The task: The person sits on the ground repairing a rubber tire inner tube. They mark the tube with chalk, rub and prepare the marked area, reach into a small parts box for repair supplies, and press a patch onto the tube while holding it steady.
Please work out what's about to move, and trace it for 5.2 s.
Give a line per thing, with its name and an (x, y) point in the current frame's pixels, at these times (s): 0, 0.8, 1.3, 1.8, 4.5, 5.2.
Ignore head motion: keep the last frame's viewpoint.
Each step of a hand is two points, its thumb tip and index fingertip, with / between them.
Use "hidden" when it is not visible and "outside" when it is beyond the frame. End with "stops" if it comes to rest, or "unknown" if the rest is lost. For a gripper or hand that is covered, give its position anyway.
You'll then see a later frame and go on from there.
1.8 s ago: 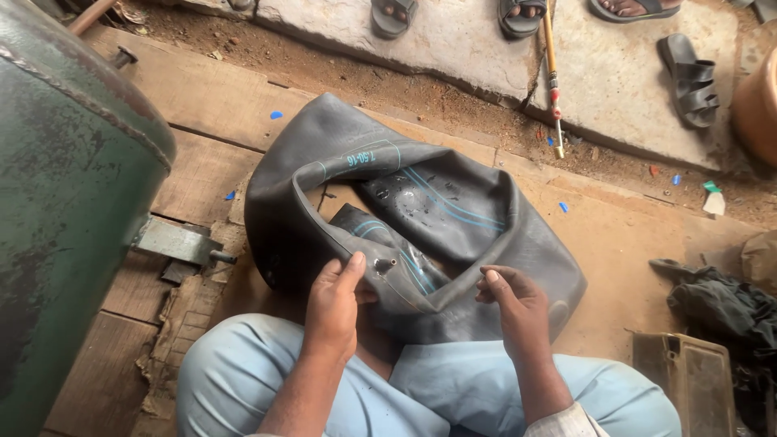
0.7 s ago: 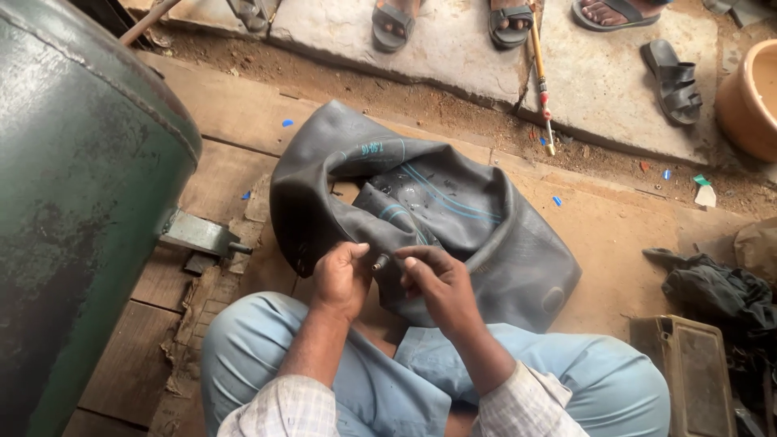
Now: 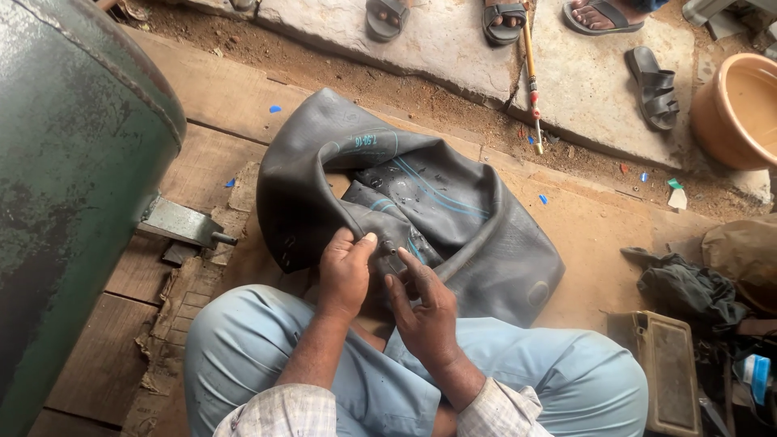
left hand: (370, 235)/(374, 242) (362, 229)/(371, 240) (366, 228)/(374, 226) (390, 254)/(373, 235) unknown
right hand: (388, 281)/(398, 249) (400, 272)/(404, 240) (383, 280)/(399, 266) (395, 271)/(403, 260) (671, 376)/(669, 374) (687, 350)/(682, 351)

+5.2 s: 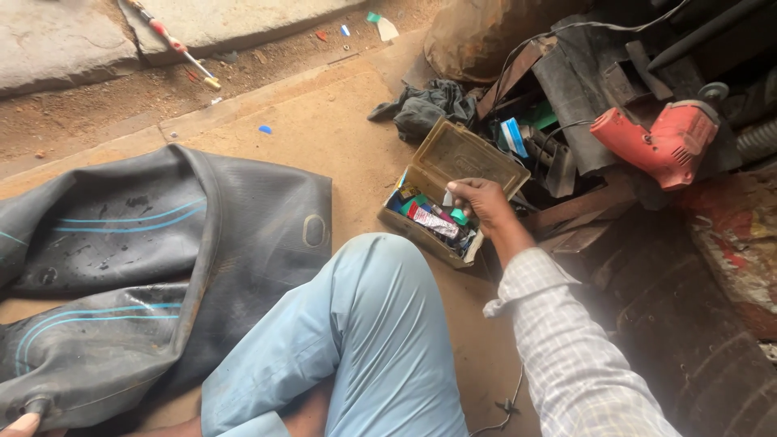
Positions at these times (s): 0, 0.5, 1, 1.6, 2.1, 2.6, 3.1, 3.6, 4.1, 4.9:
black rubber inner tube: hidden (119, 304) (119, 304) (119, 304) (119, 304) (122, 303) (98, 322) (87, 326) (78, 330) (75, 330)
small white glue tube: (448, 198) (291, 228) (61, 423) (155, 382) (219, 291) (135, 356) (88, 382) (63, 406) (56, 409) (52, 409)
tiny glue tube cap: hidden hidden (49, 430) (156, 360) (219, 319) hidden hidden hidden hidden hidden
right hand: (451, 187)/(451, 189) (289, 211)/(286, 211) (81, 411)/(55, 369) (170, 382)/(166, 374) (226, 293)/(220, 289) (142, 356)/(138, 346) (91, 373)/(99, 371) (61, 405)/(77, 393) (55, 407)/(71, 397) (51, 410)/(68, 397)

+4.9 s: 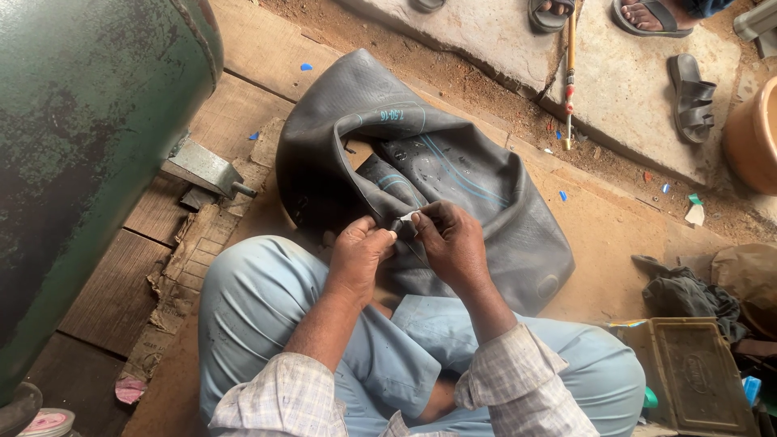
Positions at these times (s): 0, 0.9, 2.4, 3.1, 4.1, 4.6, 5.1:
small white glue tube: (409, 216) (407, 221) (438, 226) (413, 225) (430, 217) (462, 242) (476, 232)
left hand: (391, 232)/(393, 230) (389, 232)/(390, 231) (400, 239)/(401, 228) (411, 244)/(406, 232) (412, 244)/(400, 237) (390, 226)/(394, 224) (383, 215)/(387, 212)
right hand: (413, 217)/(417, 219) (414, 218)/(419, 223) (452, 226)/(443, 229) (419, 223)/(425, 221) (436, 219)/(436, 218) (474, 241)/(470, 236) (486, 238)/(480, 229)

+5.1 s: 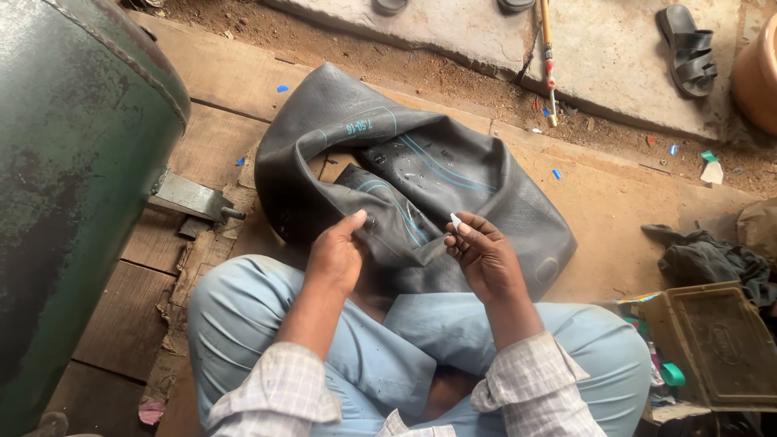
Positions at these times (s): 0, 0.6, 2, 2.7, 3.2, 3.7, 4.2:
black rubber inner tube: (410, 191) (399, 189) (398, 185) (393, 187) (390, 187) (391, 187) (387, 182)
small white glue tube: (455, 221) (454, 234) (489, 228) (376, 243) (363, 250) stops
right hand: (465, 226)/(460, 218) (463, 237)/(458, 230) (494, 234)/(492, 227) (378, 247)/(380, 242) (363, 255)/(367, 249) (367, 259)/(367, 250) (463, 220)/(461, 214)

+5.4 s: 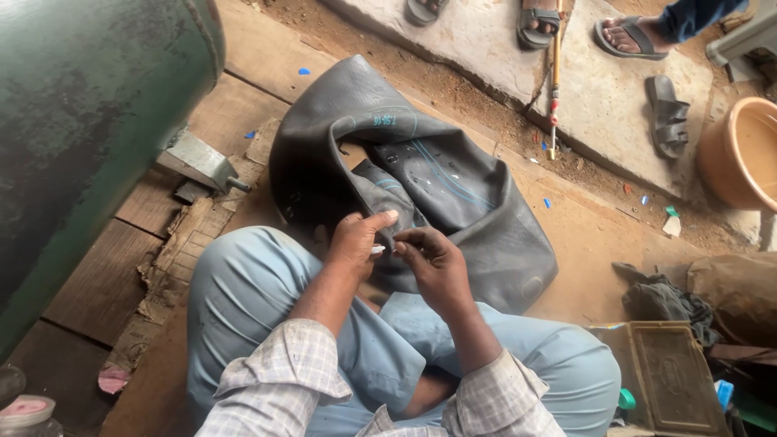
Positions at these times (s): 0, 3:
black rubber inner tube: (408, 192) (430, 193)
left hand: (393, 212)/(382, 216) (406, 222)/(398, 223)

